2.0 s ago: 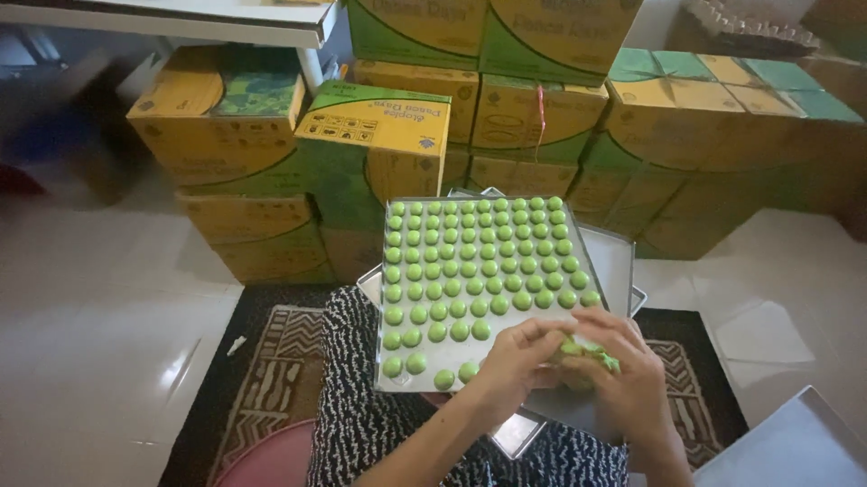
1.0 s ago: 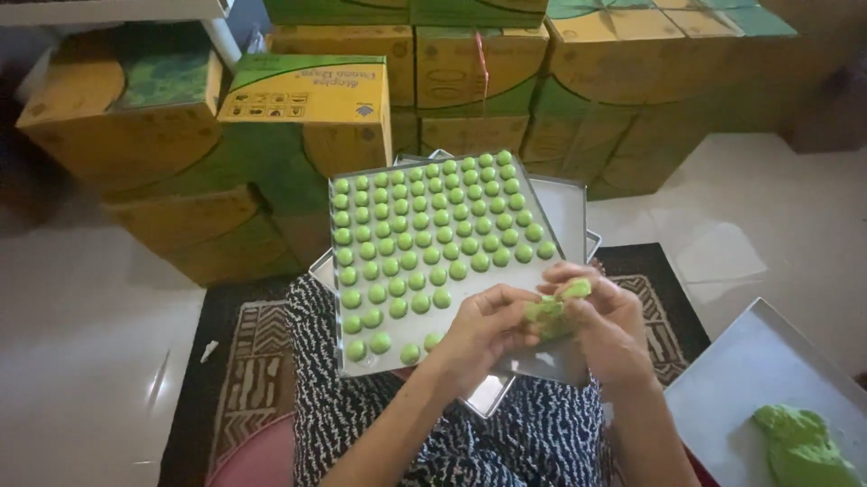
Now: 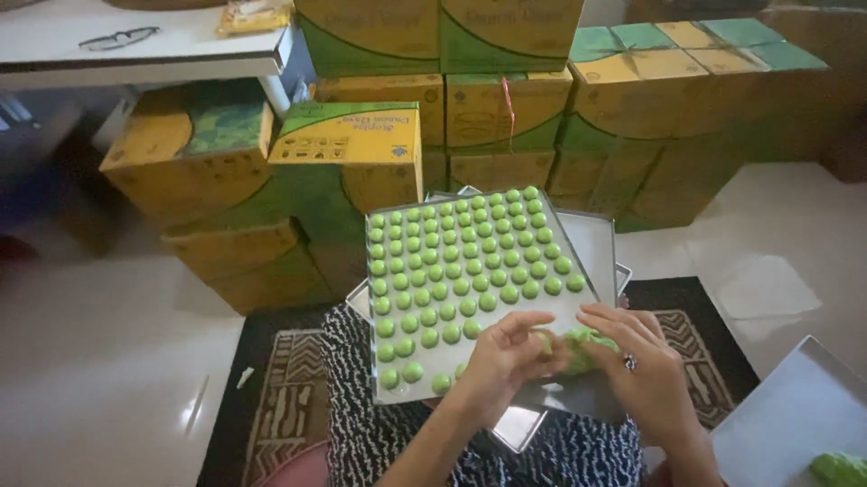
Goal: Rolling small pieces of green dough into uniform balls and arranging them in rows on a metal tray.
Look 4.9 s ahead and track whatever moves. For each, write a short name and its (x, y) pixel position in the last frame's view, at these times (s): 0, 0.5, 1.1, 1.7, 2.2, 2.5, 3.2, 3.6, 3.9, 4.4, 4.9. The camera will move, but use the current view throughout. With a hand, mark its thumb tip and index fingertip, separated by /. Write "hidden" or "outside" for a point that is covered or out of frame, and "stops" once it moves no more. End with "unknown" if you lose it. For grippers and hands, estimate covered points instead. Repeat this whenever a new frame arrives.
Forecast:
small green dough ball: (545, 344) (544, 349) (543, 355) (535, 338) hidden hidden hidden hidden (488, 340) hidden hidden
oblong lump of green dough: (583, 352) (587, 351) (583, 349) (604, 346) stops
left hand: (548, 340)/(552, 322) (549, 351)/(555, 335) (543, 340)/(547, 348) (527, 316)/(560, 317) (480, 286)/(542, 284) (469, 282)/(540, 277) (452, 280)/(529, 266) (431, 282)/(501, 258) (428, 283)/(498, 261) (461, 294)/(537, 285) (437, 283)/(500, 267)
right hand: (589, 343)/(579, 321) (548, 354)/(543, 352) (591, 347)/(590, 348) (541, 349)/(539, 317) (492, 376)/(487, 330) (513, 367)/(503, 319) (492, 377)/(495, 318) (490, 395)/(485, 339) (497, 372)/(491, 325) (467, 416)/(458, 354) (471, 402)/(462, 359)

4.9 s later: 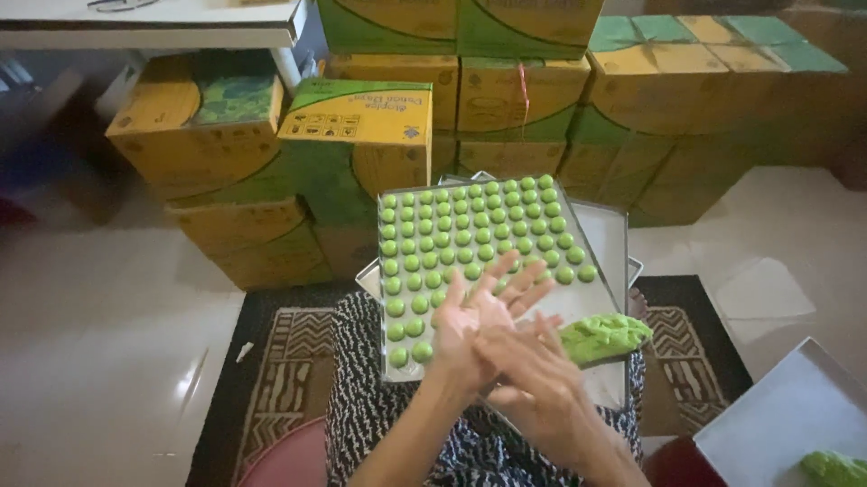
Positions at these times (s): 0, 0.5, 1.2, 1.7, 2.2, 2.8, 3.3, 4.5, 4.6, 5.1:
small green dough ball: hidden hidden (494, 342) (538, 318) (541, 333) (540, 334) hidden (527, 321) (526, 323) (575, 305)
left hand: (454, 265)/(518, 253) (467, 272)/(534, 268) (458, 271)/(520, 259) (525, 309)/(556, 302) (526, 326)/(535, 349) (528, 323)/(538, 346) (471, 280)/(521, 270) (519, 311)/(548, 303) (523, 314)/(547, 311) (574, 418)/(605, 413)
right hand: (485, 383)/(479, 341) (500, 372)/(500, 329) (532, 395)/(495, 350) (521, 337)/(533, 301) (517, 359)/(533, 302) (527, 348)/(531, 310) (488, 397)/(482, 334) (517, 342)/(523, 309) (510, 353)/(520, 298) (564, 319)/(570, 293)

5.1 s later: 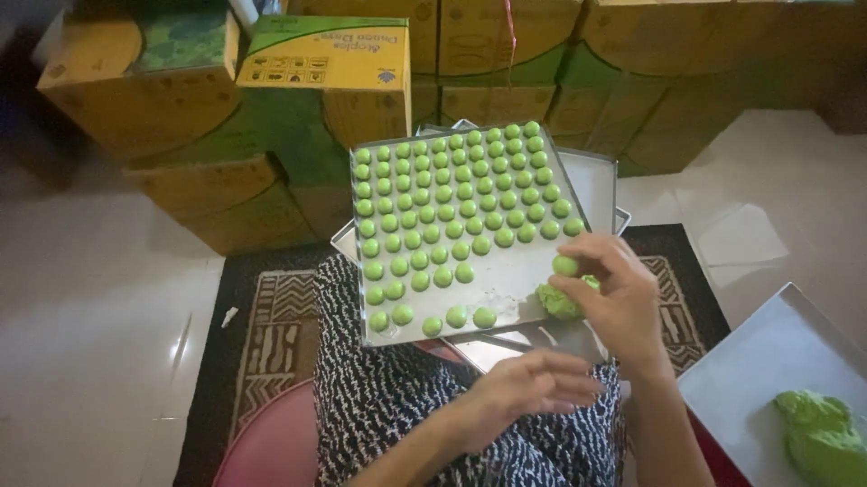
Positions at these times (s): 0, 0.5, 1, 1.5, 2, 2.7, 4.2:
small green dough ball: (565, 265) (450, 294) (425, 303) stops
oblong lump of green dough: (564, 298) (564, 298) (564, 298) (564, 298) (564, 298) (557, 304) (582, 293)
left hand: (562, 382)/(592, 372) (560, 418)/(601, 409) (560, 425)/(603, 412) (565, 427)/(604, 411) (568, 426)/(604, 415) (576, 408)/(605, 399) (568, 279)/(583, 260)
right hand: (553, 278)/(559, 251) (454, 303)/(440, 284) (431, 304)/(420, 300) (456, 299)/(424, 297) (520, 278)/(499, 258) (575, 291)/(570, 284) (615, 275)/(602, 256)

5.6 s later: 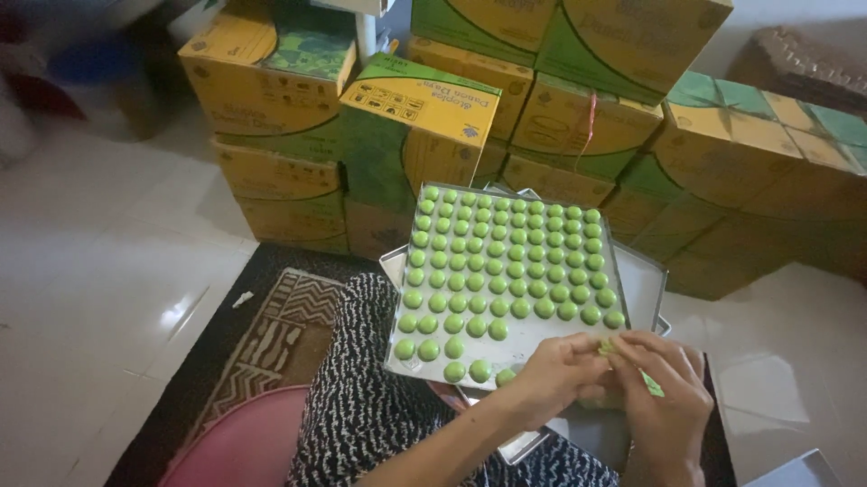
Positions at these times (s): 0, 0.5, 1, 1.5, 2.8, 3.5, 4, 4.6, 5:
small green dough ball: (607, 348) (591, 330) (593, 335) (589, 336) (568, 327) (574, 326) (576, 321) (584, 334) (583, 336)
small green measuring spoon: (646, 380) (622, 366) (631, 371) (624, 372) hidden hidden hidden hidden hidden
left hand: (612, 360)/(626, 346) (590, 334)/(604, 336) (586, 331)/(597, 338) (570, 318)/(610, 336) (579, 322)/(592, 327) (576, 332)/(582, 318) (576, 332)/(585, 309) (583, 345)/(593, 324) (586, 347)/(593, 321)
right hand: (614, 350)/(615, 343) (596, 343)/(596, 322) (601, 346)/(605, 325) (591, 345)/(592, 319) (639, 391)/(634, 379) (636, 394)/(637, 387) (644, 395)/(635, 389) (644, 372)/(640, 366) (620, 366)/(612, 367)

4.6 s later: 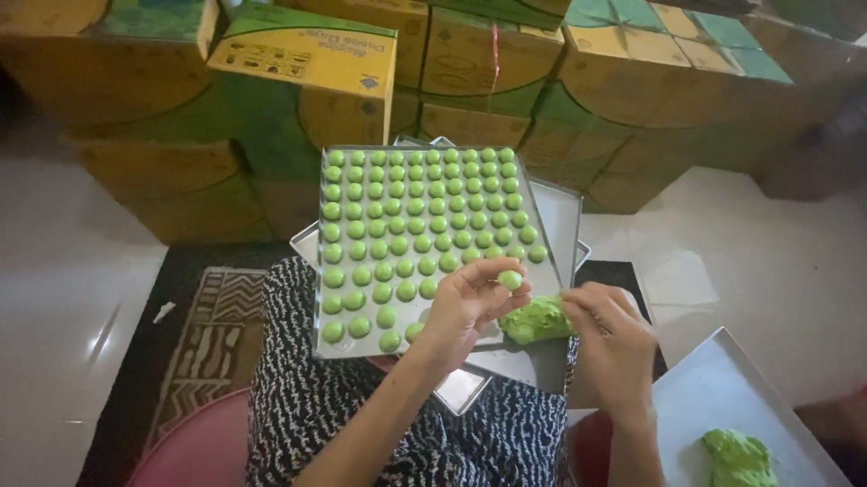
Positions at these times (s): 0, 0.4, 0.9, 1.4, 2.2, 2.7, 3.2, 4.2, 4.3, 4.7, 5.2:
small green dough ball: (509, 280) (509, 282) (512, 284) (522, 295) (526, 298) hidden hidden (423, 304) hidden hidden hidden
left hand: (509, 291)/(516, 268) (513, 292)/(517, 264) (511, 290)/(513, 265) (528, 304)/(528, 281) (526, 298)/(544, 280) (423, 244)/(486, 231) (422, 243)/(475, 223) (385, 233)/(444, 209) (420, 248)/(480, 234) (419, 246)/(482, 235) (397, 244)/(465, 225)
right hand: (569, 304)/(565, 298) (549, 302)/(543, 304) (555, 302)/(554, 301) (565, 299)/(559, 294) (532, 298)/(525, 287) (452, 343)/(444, 291) (436, 373)/(415, 308) (428, 351)/(419, 316) (419, 360)/(404, 310) (434, 347)/(427, 292) (440, 348)/(431, 293)

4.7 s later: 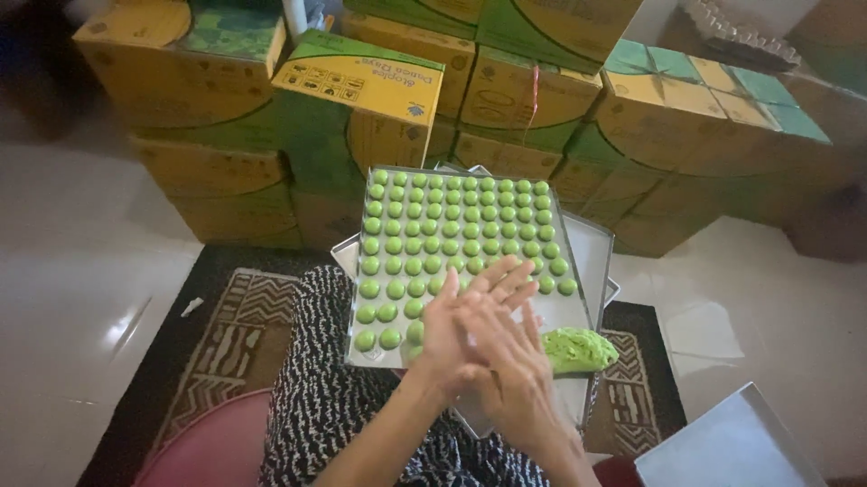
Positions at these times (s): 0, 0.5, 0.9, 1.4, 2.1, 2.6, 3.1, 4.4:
left hand: (456, 265)/(516, 261) (435, 262)/(501, 250) (451, 263)/(509, 253) (455, 267)/(509, 260) (457, 271)/(503, 267) (459, 273)/(503, 268) (449, 268)/(504, 264) (420, 259)/(487, 243)
right hand: (466, 364)/(462, 310) (471, 364)/(466, 311) (470, 372)/(465, 318) (469, 369)/(463, 319) (459, 368)/(456, 319) (461, 368)/(457, 321) (464, 377)/(460, 328) (475, 381)/(465, 324)

